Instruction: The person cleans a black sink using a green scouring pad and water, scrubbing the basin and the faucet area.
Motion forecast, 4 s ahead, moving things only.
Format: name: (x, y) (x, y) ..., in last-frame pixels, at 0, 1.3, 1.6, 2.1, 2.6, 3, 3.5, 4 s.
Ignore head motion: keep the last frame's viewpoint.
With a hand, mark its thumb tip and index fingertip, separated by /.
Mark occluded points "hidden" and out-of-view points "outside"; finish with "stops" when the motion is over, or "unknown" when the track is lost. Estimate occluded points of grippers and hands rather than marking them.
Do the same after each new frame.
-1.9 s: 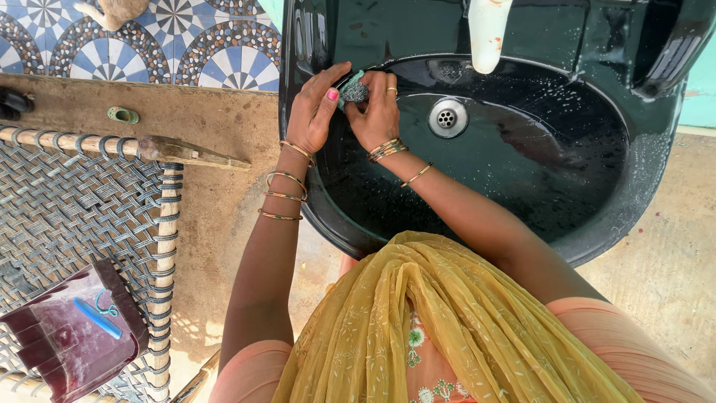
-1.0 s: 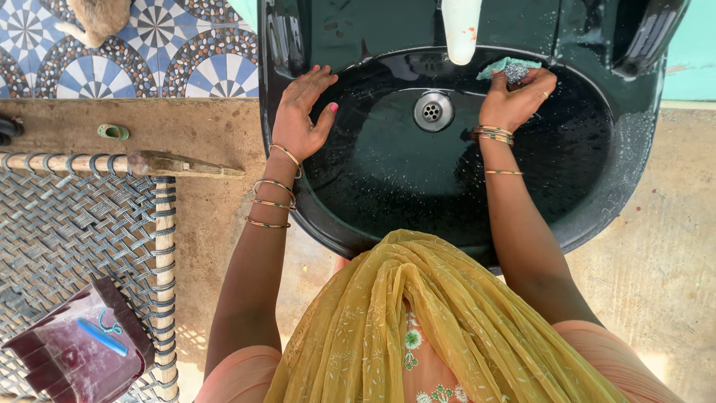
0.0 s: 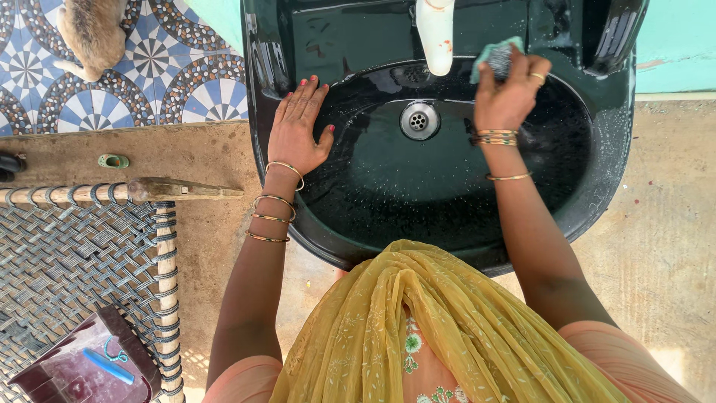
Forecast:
green scouring pad with steel wool: (498, 59) (557, 49) (555, 33) (565, 35) stops
white plastic faucet: (435, 29) (435, 29) (435, 29) (443, 24) (451, 26) (450, 27) (444, 19) (444, 19)
left hand: (327, 129)/(324, 86) (365, 108)/(351, 50) (366, 108)/(352, 53) (440, 20)/outside outside outside (414, 70)/(421, 49) (433, 82)/(441, 82)
right hand: (481, 67)/(510, 45) (547, 68)/(568, 40) (550, 48)/(566, 24) (458, 48)/(437, 64) (458, 43)/(438, 52) (445, 51)/(430, 53) (447, 63)/(435, 63) (469, 63)/(461, 65)

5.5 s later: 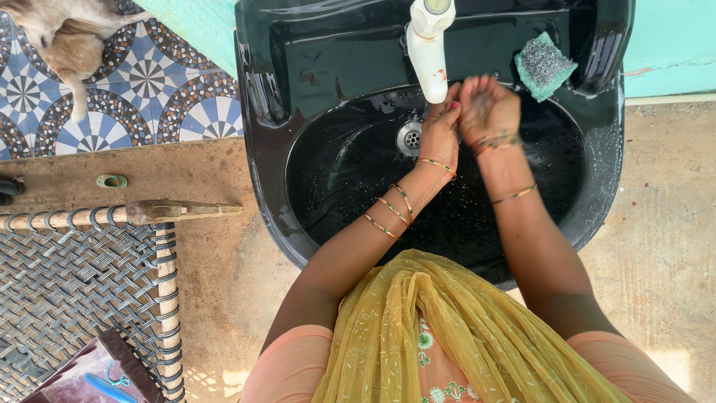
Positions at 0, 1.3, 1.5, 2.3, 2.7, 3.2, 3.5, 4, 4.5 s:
left hand: (454, 107)/(456, 89) (356, 79)/(372, 70) (346, 34)/(357, 19) (404, 104)/(416, 98) (307, 93)/(309, 78) (337, 98)/(335, 78) (296, 65)/(245, 18) (284, 28)/(244, 19) (307, 92)/(259, 57)
right hand: (490, 73)/(484, 76) (399, 75)/(385, 66) (396, 57)/(389, 36) (430, 99)/(421, 103) (365, 82)/(350, 79) (439, 93)/(434, 98) (348, 48)/(320, 52) (445, 98)/(437, 100) (354, 99)/(336, 92)

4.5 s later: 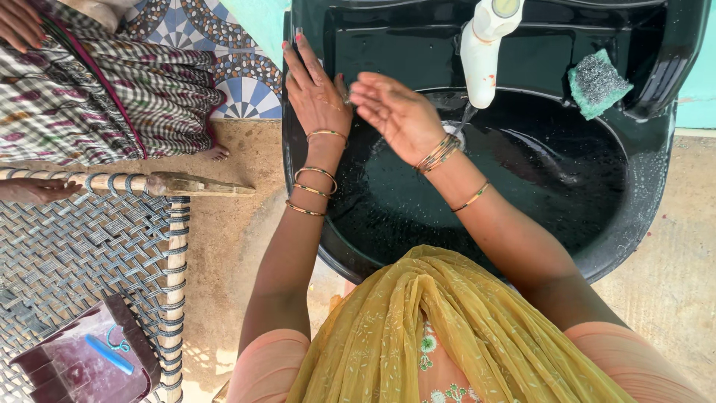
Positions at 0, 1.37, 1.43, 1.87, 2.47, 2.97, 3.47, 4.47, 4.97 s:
left hand: (338, 77)/(296, 36) (347, 108)/(291, 84) (345, 108)/(289, 85) (351, 117)/(294, 90) (348, 206)/(303, 170) (350, 204)/(311, 168) (341, 147)/(292, 91) (379, 154)/(391, 133) (394, 145)/(419, 118)
right hand: (388, 89)/(370, 81) (346, 82)/(336, 72) (355, 41)/(344, 40) (430, 72)/(414, 84) (479, 97)/(472, 102) (456, 78)/(446, 90) (487, 87)/(480, 91) (457, 93)/(446, 84) (498, 33)/(469, 35)

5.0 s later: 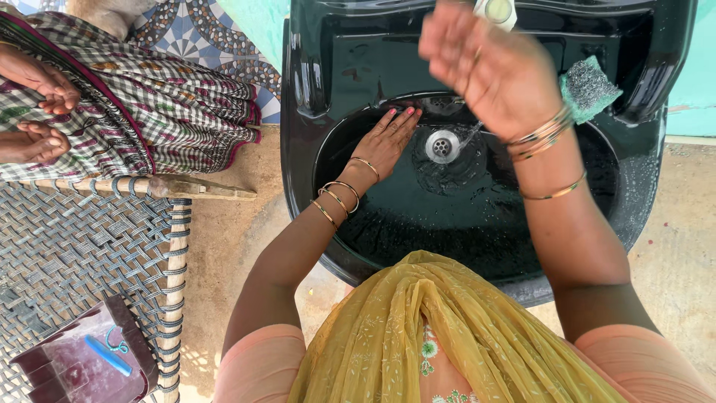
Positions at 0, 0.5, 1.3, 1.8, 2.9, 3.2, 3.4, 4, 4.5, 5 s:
white plastic faucet: (496, 13) (496, 13) (496, 13) (496, 13) (496, 13) (496, 13) (496, 13) (491, 44) (474, 46) (474, 46)
left hand: (390, 148)/(414, 121) (411, 144)/(426, 129) (435, 105)/(457, 77) (442, 113)/(465, 92) (447, 126)/(466, 92) (451, 128)/(465, 92) (446, 123)/(464, 91) (440, 124)/(476, 81) (446, 125)/(467, 85) (449, 124)/(467, 89)
right hand: (484, 36)/(457, 38) (463, 97)/(452, 99) (489, 99)/(474, 94) (505, 86)/(495, 88) (545, 42)/(527, 45) (594, 25)/(579, 24) (498, 81)/(481, 85) (534, 66)/(520, 70) (490, 91)/(475, 90) (590, 51)/(579, 48)

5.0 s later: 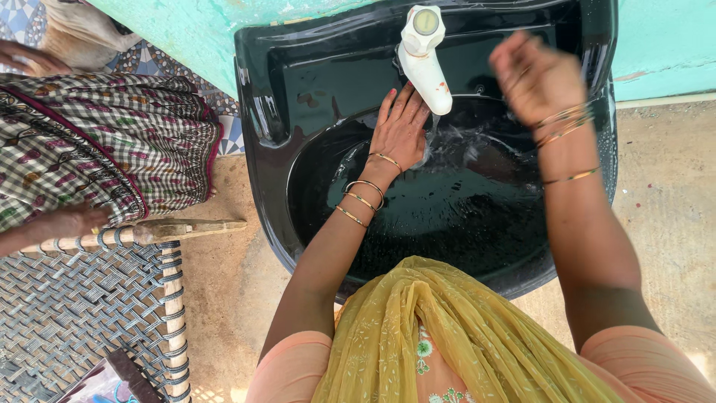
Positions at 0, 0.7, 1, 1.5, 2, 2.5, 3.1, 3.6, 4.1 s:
green scouring pad with steel wool: (533, 81) (533, 81) (533, 81) (516, 75) (512, 74) (533, 70) (533, 70) (512, 62) (423, 111)
left hand: (420, 133)/(430, 98) (419, 136)/(430, 98) (420, 136)/(429, 96) (431, 136)/(435, 99) (440, 122)/(431, 115) (451, 47)/(424, 2) (404, 69)/(415, 9) (363, 111)/(352, 75) (355, 119)/(355, 75)
right hand: (536, 47)/(525, 46) (453, 95)/(438, 98) (577, 39)/(566, 40) (512, 84)/(521, 58) (491, 68)/(504, 51) (420, 105)/(432, 73) (437, 106)/(444, 73) (500, 85)/(509, 52) (414, 119)/(438, 91)

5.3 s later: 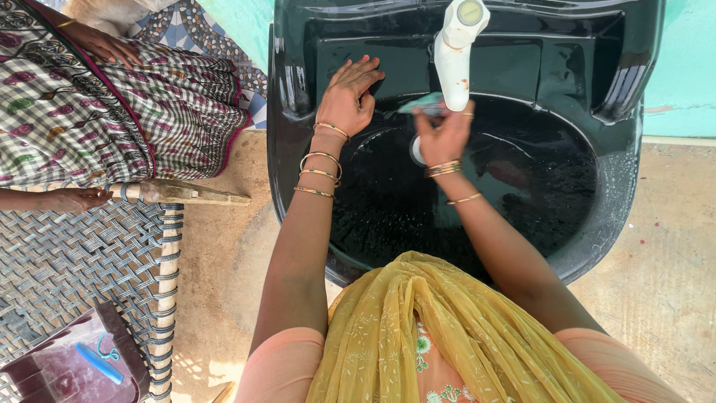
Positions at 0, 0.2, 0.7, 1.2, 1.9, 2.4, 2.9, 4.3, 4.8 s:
green scouring pad with steel wool: (423, 106) (487, 106) (390, 119) (425, 116) (410, 115) (410, 115) (411, 114) (412, 123) (463, 119)
left hand: (363, 94)/(380, 74) (363, 92)/(379, 74) (363, 94)/(379, 76) (364, 89)/(380, 73) (337, 62)/(339, 45) (201, 12)/(201, 17) (200, 9)/(187, 19) (342, 123)/(356, 85) (342, 123)/(354, 84)
right hand: (416, 111)/(442, 103) (465, 107)/(497, 107) (382, 124)/(410, 119) (417, 113)/(444, 118) (408, 115)/(435, 111) (407, 113)/(436, 112) (409, 113)/(436, 112) (413, 114)/(425, 114) (458, 111)/(477, 117)

